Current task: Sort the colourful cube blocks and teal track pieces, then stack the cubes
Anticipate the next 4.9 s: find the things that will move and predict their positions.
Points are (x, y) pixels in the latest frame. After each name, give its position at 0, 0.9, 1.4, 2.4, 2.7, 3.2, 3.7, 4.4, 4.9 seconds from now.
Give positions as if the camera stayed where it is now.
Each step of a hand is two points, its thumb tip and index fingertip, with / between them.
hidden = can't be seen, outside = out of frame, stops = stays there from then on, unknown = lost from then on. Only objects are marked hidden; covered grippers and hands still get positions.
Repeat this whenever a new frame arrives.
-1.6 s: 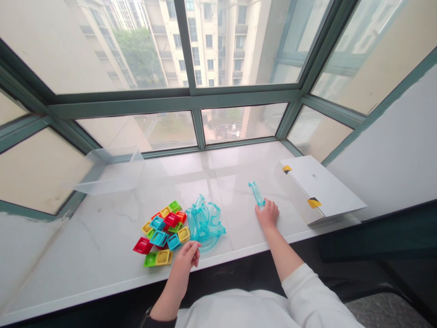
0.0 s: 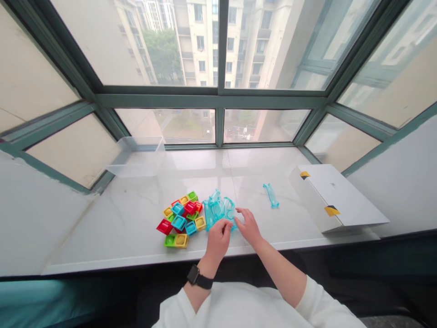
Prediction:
curved teal track piece: (230, 208) (230, 208) (232, 207) (235, 222) (234, 223) (238, 227) (246, 227) (240, 209) (253, 204)
left hand: (231, 223)/(231, 229) (228, 219)/(228, 205) (225, 217)/(230, 219) (234, 222)/(232, 211) (233, 226)/(232, 217) (239, 229)/(238, 232) (239, 235)/(242, 230) (235, 224)/(236, 220) (232, 229)/(232, 222)
right hand: (237, 217)/(235, 210) (233, 210)/(230, 208) (239, 203)/(238, 204) (246, 226)/(242, 213) (242, 224)/(239, 219) (238, 224)/(236, 226) (249, 211)/(247, 221) (242, 231)/(239, 223) (256, 220)/(253, 219)

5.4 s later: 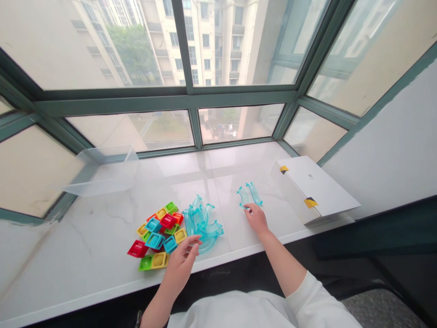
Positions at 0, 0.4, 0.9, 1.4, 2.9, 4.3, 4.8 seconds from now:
left hand: (198, 243)/(200, 239) (201, 243)/(202, 238) (202, 244)/(204, 239) (202, 246)/(204, 242) (200, 248)/(202, 244) (196, 246)/(204, 249) (201, 248)/(202, 248)
right hand: (246, 210)/(244, 207) (243, 207)/(240, 205) (243, 206)/(239, 205) (243, 206)/(239, 206) (237, 227)/(235, 223) (226, 234)/(225, 236) (220, 235)/(216, 230)

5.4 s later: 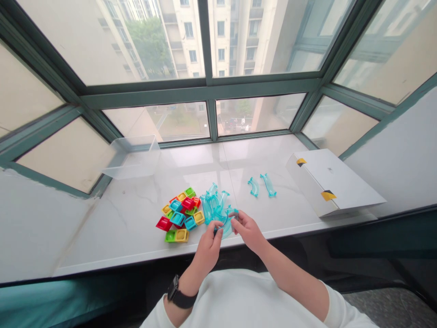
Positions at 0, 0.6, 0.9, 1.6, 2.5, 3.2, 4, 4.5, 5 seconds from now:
curved teal track piece: (227, 225) (234, 229) (234, 229) (227, 217) (255, 189) (254, 184) stops
left hand: (221, 229)/(222, 228) (228, 235)/(233, 233) (228, 237)/(233, 232) (221, 224)/(224, 222) (252, 200)/(253, 197) (252, 196)/(251, 190) stops
right hand: (231, 220)/(229, 219) (237, 213)/(242, 226) (237, 213)/(243, 226) (228, 234)/(226, 226) (259, 204)/(254, 202) (258, 195)/(254, 194) stops

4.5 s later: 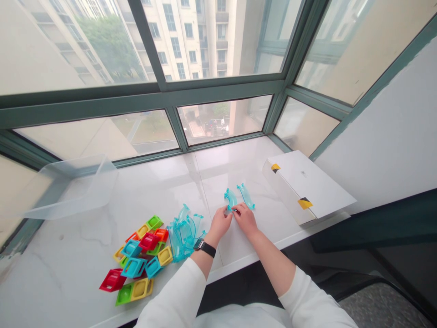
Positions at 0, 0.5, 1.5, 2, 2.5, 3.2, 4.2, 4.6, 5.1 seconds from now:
curved teal track piece: hidden hidden hidden hidden (194, 270) (191, 279) (178, 297) (173, 311) (179, 319)
left hand: (230, 214)/(227, 206) (230, 214)/(228, 206) (230, 215)/(227, 206) (225, 226)/(223, 212) (179, 256)/(180, 244) (175, 284)/(178, 269) (181, 284)/(185, 277) (183, 294)/(183, 293) (182, 306)/(189, 294)
right hand: (235, 212)/(231, 210) (235, 212)/(231, 210) (235, 212)/(231, 211) (234, 211)/(231, 210) (237, 213)/(232, 207) (212, 265)/(204, 263) (206, 271)/(205, 248) (188, 293)/(187, 280) (200, 271)/(200, 284)

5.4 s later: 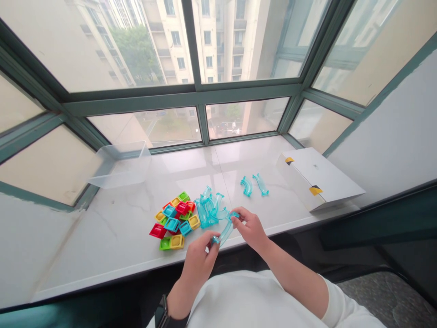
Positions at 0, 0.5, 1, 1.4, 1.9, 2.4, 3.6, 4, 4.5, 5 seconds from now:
curved teal track piece: (226, 231) (228, 231) (231, 231) (233, 224) (230, 209) (243, 196) (247, 181) stops
left hand: (217, 240)/(220, 238) (219, 242)/(222, 236) (223, 239)/(224, 237) (226, 237)/(229, 231) (225, 223)/(227, 221) (239, 207)/(240, 206) (246, 194)/(245, 187) stops
right hand: (231, 216)/(231, 216) (235, 215)/(231, 217) (234, 218)/(230, 212) (236, 217)/(235, 202) (233, 233)/(230, 222) (245, 214)/(243, 210) (251, 191)/(249, 190) stops

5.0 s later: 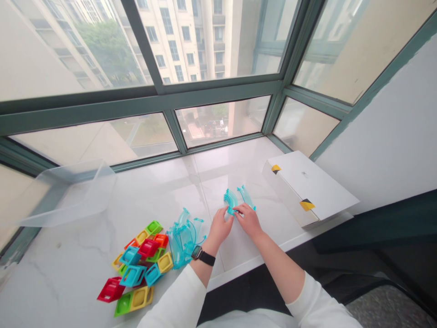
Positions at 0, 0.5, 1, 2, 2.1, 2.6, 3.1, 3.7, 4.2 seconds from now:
curved teal track piece: hidden hidden (202, 248) (199, 254) (198, 256) (192, 292) (198, 283) (198, 280) (206, 285)
left hand: (231, 216)/(229, 206) (230, 220)/(227, 208) (173, 267)/(173, 253) (173, 303)/(177, 282) (175, 300)/(180, 282) (180, 282)/(183, 264) (194, 292)/(195, 279) (197, 295)/(199, 296) (199, 293)/(205, 290)
right hand: (236, 212)/(232, 210) (237, 215)/(234, 207) (234, 246)/(230, 243) (208, 260)/(208, 262) (208, 264)/(207, 261) (196, 296)/(187, 282) (213, 270)/(202, 253) (205, 274)/(205, 249) (211, 264)/(210, 272)

